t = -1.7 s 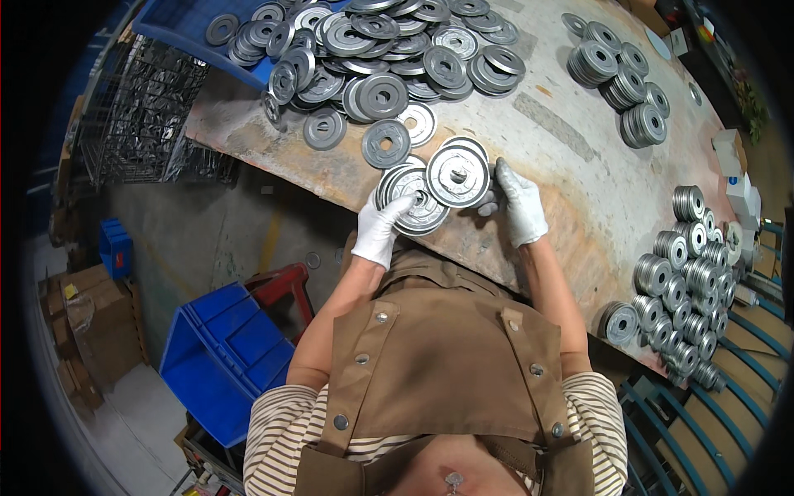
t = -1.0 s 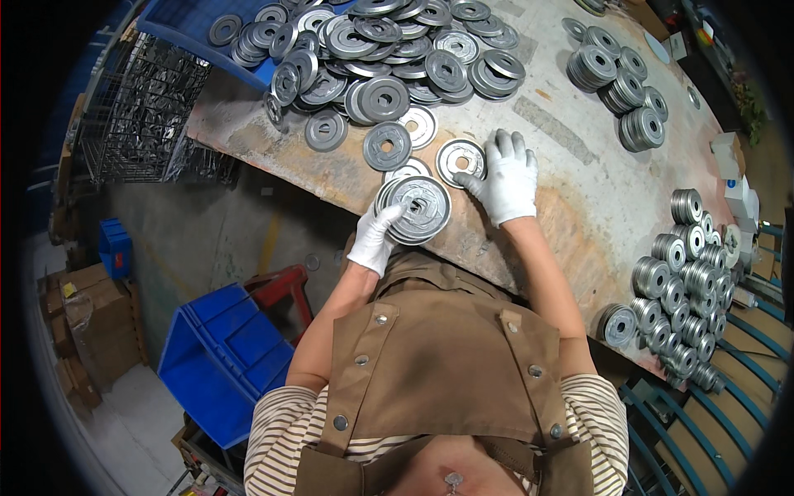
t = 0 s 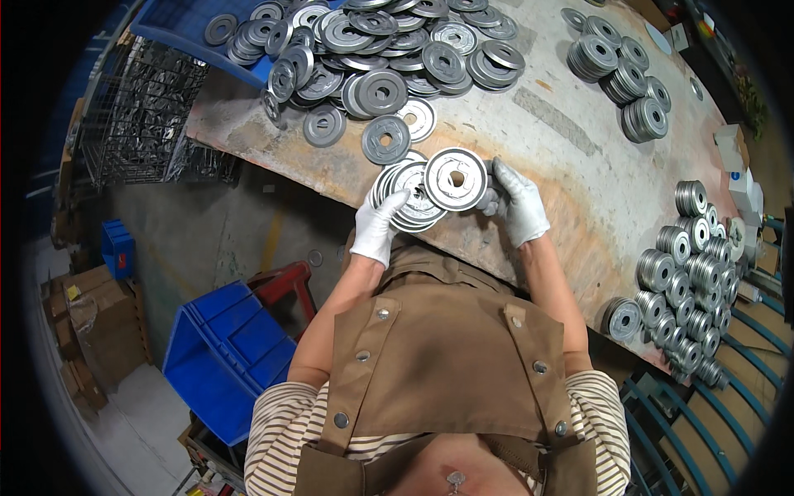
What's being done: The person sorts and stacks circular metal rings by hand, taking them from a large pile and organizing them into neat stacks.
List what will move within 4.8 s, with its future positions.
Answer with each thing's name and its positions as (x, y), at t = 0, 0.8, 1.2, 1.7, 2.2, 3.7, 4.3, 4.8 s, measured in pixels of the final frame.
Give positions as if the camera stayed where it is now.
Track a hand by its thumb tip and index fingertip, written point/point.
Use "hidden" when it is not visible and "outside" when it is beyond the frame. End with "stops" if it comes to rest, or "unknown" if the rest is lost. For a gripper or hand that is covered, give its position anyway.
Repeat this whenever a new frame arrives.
stack of metal rings: (409, 196) (404, 195) (403, 198) (378, 207) (392, 190) (415, 190) (480, 188) (481, 201)
silver metal ring: (457, 179) (450, 180) (442, 191) (383, 207) (397, 192) hidden hidden hidden
gray metal ring: (386, 140) (386, 140) (386, 140) (384, 141) (456, 149) (454, 186) hidden hidden
left hand: (406, 193)/(401, 172) (401, 192)/(397, 174) (398, 195)/(395, 173) (375, 214)/(365, 186) (390, 196)/(377, 170) (424, 197)/(401, 164) (475, 216)/(458, 142) (476, 231)/(463, 152)
right hand: (498, 166)/(482, 165) (492, 171)/(478, 168) (445, 188)/(451, 166) (403, 143)/(430, 146) (477, 147)/(481, 134) (456, 198)/(475, 166) (487, 209)/(505, 155) (480, 224)/(503, 165)

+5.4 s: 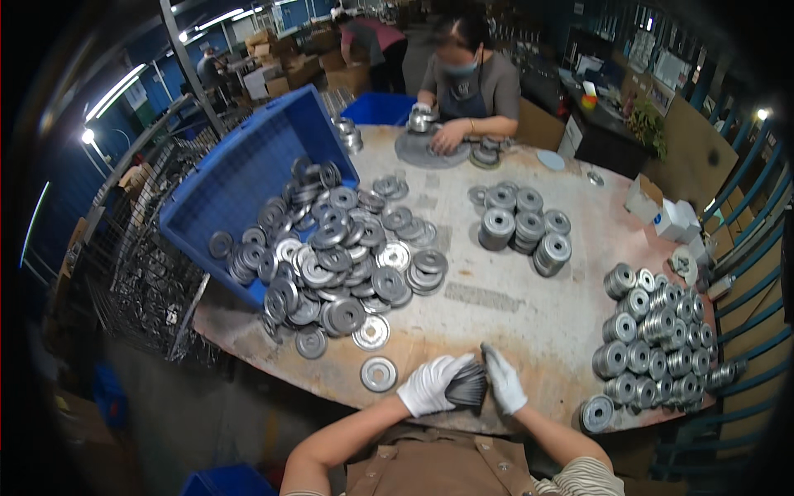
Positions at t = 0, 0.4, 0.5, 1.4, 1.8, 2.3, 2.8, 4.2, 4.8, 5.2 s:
stack of metal rings: (466, 384) (449, 379) (449, 377) (469, 388) (481, 339) (517, 257) (531, 260) (516, 252) stops
pile of loose metal rings: (346, 263) (346, 263) (346, 263) (346, 263) (346, 263) (346, 263) (346, 263) (344, 275) (362, 279) (363, 286)
left hand: (462, 398)/(469, 354) (455, 394)/(443, 351) (456, 392)/(444, 350) (464, 386)/(486, 373) (470, 342)/(452, 324) (512, 253)/(511, 253) (527, 257)/(506, 255) (352, 346)/(332, 325) (311, 303)/(294, 293) (328, 314)/(309, 300)
right hand: (489, 360)/(485, 347) (465, 359)/(456, 350) (470, 354)/(458, 345) (483, 364)/(466, 362) (488, 331)/(486, 316) (517, 252)/(525, 248) (533, 279)/(537, 276) (375, 295)/(372, 273) (335, 269)/(335, 248) (364, 213)/(365, 200)

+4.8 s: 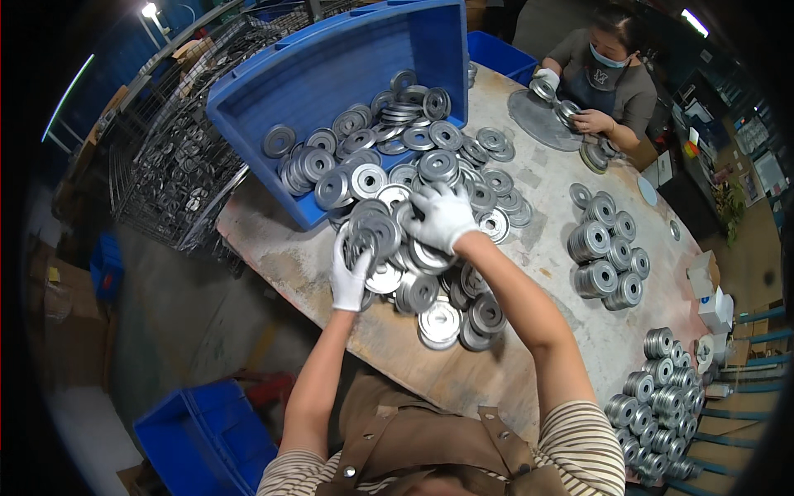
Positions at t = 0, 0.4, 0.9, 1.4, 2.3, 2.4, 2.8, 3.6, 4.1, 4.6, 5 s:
pile of loose metal rings: (428, 236) (428, 246) (430, 238) (434, 248) (438, 266) stops
stack of metal rings: hidden hidden hidden hidden (539, 347) (505, 366) (452, 377) stops
silver metal ring: hidden hidden hidden (504, 358) (504, 358) (503, 360) (499, 367) (538, 347) (468, 375) stops
left hand: (369, 251)/(349, 230) (385, 270)/(367, 246) (386, 273)/(365, 249) (382, 254)/(367, 231) (446, 362)/(443, 335) (465, 367)/(468, 348) (435, 358)/(449, 353) (423, 353)/(442, 348) (428, 358)/(444, 352) stops
right hand: (411, 222)/(417, 196) (464, 170)/(469, 154) (462, 157)/(463, 153) (465, 215)/(463, 200) (530, 348)/(535, 335) (515, 361)/(512, 352) (489, 385)/(504, 360) (553, 362)/(552, 353) (505, 371)/(485, 374) (499, 375)/(490, 367) (495, 379)/(489, 371)

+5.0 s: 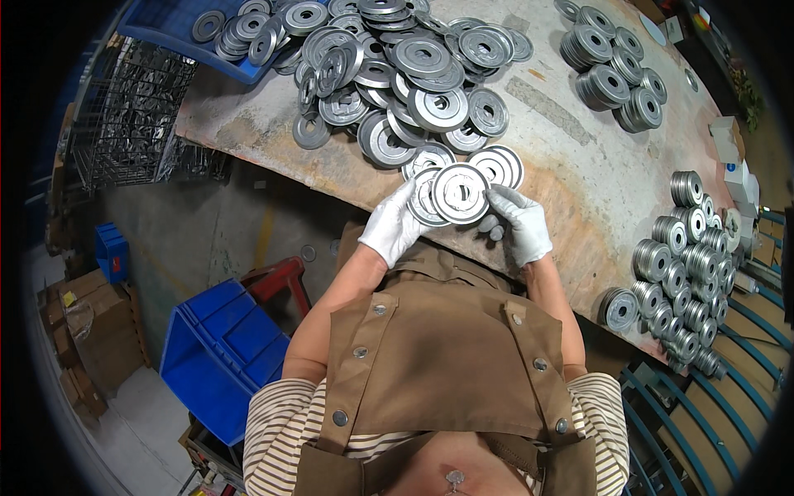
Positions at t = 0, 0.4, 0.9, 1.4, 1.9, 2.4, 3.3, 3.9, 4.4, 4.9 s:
silver metal ring: (462, 193) (463, 192) (491, 175) (482, 183) (444, 193) hidden hidden hidden hidden hidden
silver metal ring: (493, 169) (493, 169) (493, 169) (493, 169) (496, 164) (488, 183) (471, 190) (433, 205) hidden hidden
silver metal ring: hidden hidden hidden hidden hidden hidden (491, 173) (488, 182) (480, 186) (445, 199)
left hand: (410, 179)/(431, 173) (410, 180)/(432, 173) (404, 178)/(423, 173) (413, 178)/(434, 172) (429, 193)/(432, 175) (433, 190)/(440, 172) (427, 188)/(436, 174) (423, 194)/(429, 184) (433, 188)/(437, 173) (440, 200)/(441, 178)
right hand: (493, 193)/(487, 189) (492, 194)/(489, 188) (518, 190)/(516, 184) (514, 194)/(510, 187) (492, 191)/(504, 167) (517, 183)/(507, 182) (503, 191)/(490, 191) (492, 191)/(515, 182) (505, 186)/(497, 183) (487, 125)/(508, 99)

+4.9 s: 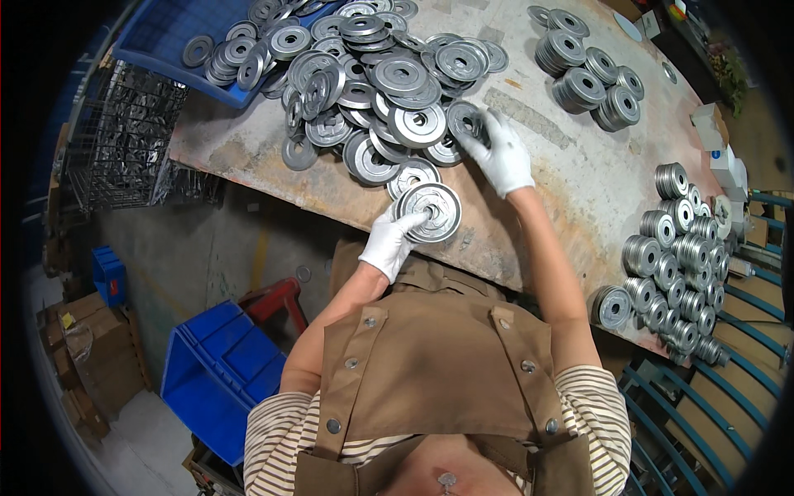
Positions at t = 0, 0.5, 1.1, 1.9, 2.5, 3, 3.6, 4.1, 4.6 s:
stack of metal rings: (428, 212) (420, 203) (414, 204) (415, 206) (416, 207) (408, 203) stops
silver metal ring: (468, 123) (475, 175) (454, 195) (416, 205) hidden hidden hidden hidden hidden
silver metal ring: hidden (446, 143) (446, 143) (478, 142) (472, 184) (454, 187) (438, 192) (406, 209) hidden
silver metal ring: hidden hidden hidden hidden (439, 138) (439, 138) (439, 138) (471, 142) (444, 192)
left hand: (424, 214)/(424, 193) (416, 204)/(414, 186) (411, 203)/(412, 186) (413, 209)/(410, 191) (413, 209)/(412, 191) (401, 201)/(401, 182) (399, 200)/(401, 185) (404, 211)/(402, 191) (401, 201)/(408, 190)
right hand: (465, 137)/(484, 110) (485, 165)/(487, 158) (486, 188)/(475, 180) (494, 158)/(498, 146) (495, 183)/(494, 179) (495, 179)/(486, 176) (466, 194)/(467, 182) (492, 147)/(497, 140) (483, 183)/(475, 181)

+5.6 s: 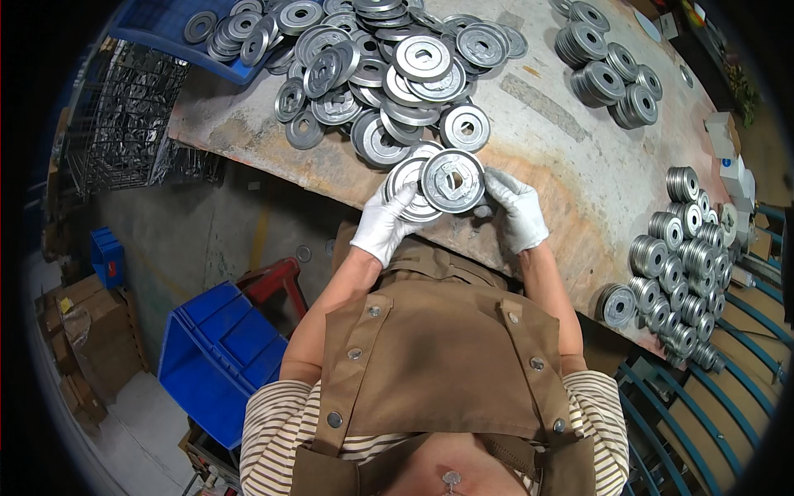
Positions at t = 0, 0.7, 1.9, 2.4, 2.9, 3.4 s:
stack of metal rings: (414, 190) (415, 188) (412, 189) (411, 191) (368, 193) (393, 191)
silver metal ring: (453, 180) (416, 188) hidden hidden hidden hidden
silver metal ring: (465, 128) (496, 144) (459, 181) (442, 183) (369, 192) (394, 188)
silver metal ring: (424, 153) (424, 153) (424, 153) (424, 153) (425, 168) (430, 168)
left hand: (410, 182)/(415, 170) (417, 190)/(412, 171) (413, 188)/(411, 171) (419, 192)/(412, 168) (366, 196)/(364, 180) (393, 191)/(389, 175)
right hand: (489, 177)/(480, 170) (524, 134)/(519, 130) (500, 172)/(480, 167) (474, 176)/(470, 168) (433, 183)/(450, 142) (447, 156)/(459, 156)

